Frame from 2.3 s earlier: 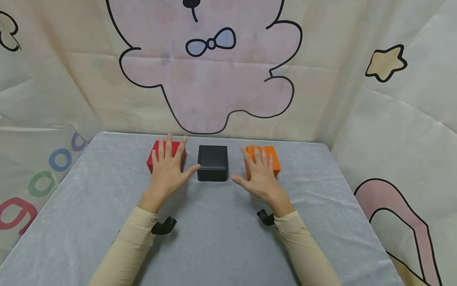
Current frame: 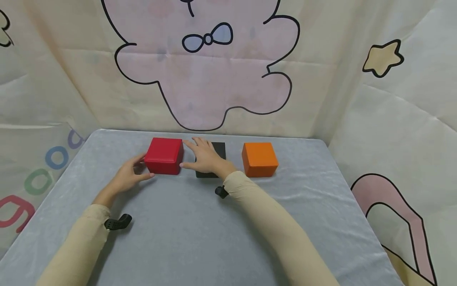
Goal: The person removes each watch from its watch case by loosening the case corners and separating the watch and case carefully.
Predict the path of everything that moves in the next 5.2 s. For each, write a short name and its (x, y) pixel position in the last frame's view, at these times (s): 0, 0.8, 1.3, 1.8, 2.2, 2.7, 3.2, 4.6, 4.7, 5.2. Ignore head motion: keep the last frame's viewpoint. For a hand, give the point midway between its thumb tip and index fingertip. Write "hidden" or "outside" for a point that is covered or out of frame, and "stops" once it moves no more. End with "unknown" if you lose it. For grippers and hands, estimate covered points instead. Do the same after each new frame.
right hand: (184, 153) (174, 155) (173, 156) (172, 155) (172, 155) (172, 151) (172, 147) (174, 131) (176, 129) (180, 129)

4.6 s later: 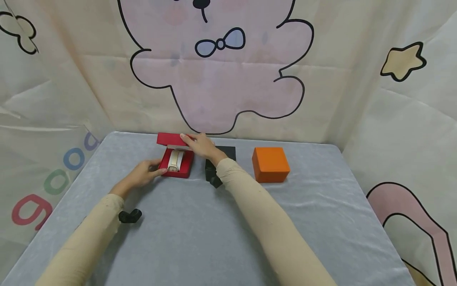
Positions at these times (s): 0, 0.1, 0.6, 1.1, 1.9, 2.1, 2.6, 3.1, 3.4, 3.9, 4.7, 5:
left hand: (167, 166) (167, 165) (167, 166) (167, 166) (167, 166) (167, 165) (166, 164) (160, 159) (161, 155) (169, 153) (173, 155) (174, 156)
right hand: (186, 135) (187, 132) (191, 133) (191, 136) (191, 137) (190, 138) (185, 147) (183, 162) (185, 162) stops

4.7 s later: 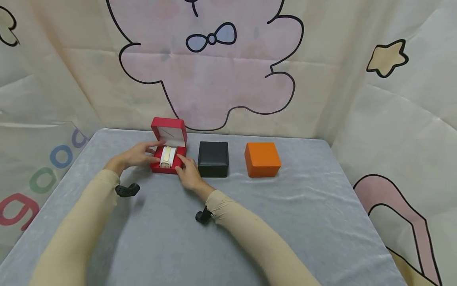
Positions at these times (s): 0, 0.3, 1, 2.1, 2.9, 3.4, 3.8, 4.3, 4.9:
cream wristwatch: (166, 160) (166, 160) (166, 160) (165, 160) (160, 152) (156, 156) stops
white watch cushion: (169, 156) (169, 156) (168, 156) (168, 156) (163, 146) (160, 151) stops
left hand: (164, 151) (166, 152) (165, 154) (166, 154) (159, 142) (157, 145) stops

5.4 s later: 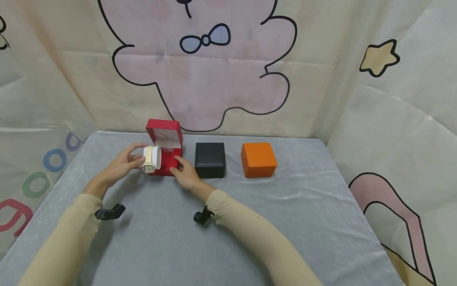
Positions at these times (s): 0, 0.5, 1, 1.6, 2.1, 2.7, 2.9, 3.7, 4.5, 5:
cream wristwatch: (149, 163) (148, 167) (152, 173) (156, 177) (160, 180) (163, 180) (163, 179) (165, 181) stops
white watch cushion: (153, 157) (152, 161) (156, 166) (160, 171) (163, 175) (166, 175) (167, 175) (168, 176) stops
left hand: (149, 152) (148, 156) (152, 161) (156, 166) (159, 169) (162, 171) (163, 171) (164, 172) stops
right hand: (174, 162) (175, 165) (173, 168) (169, 171) (162, 176) (163, 176) (163, 176) (162, 178) stops

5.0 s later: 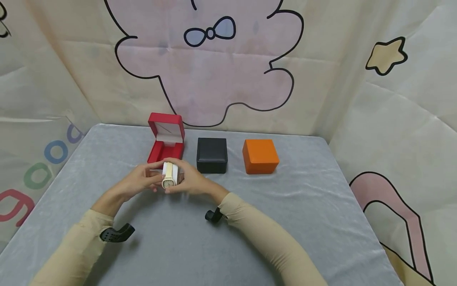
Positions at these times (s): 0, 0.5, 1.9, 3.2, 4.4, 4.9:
cream wristwatch: (169, 178) (170, 180) (175, 171) (176, 169) (182, 169) (177, 170)
white watch cushion: (171, 173) (173, 175) (175, 166) stops
left hand: (168, 170) (171, 172) (172, 164) stops
right hand: (165, 175) (171, 179) (172, 170) stops

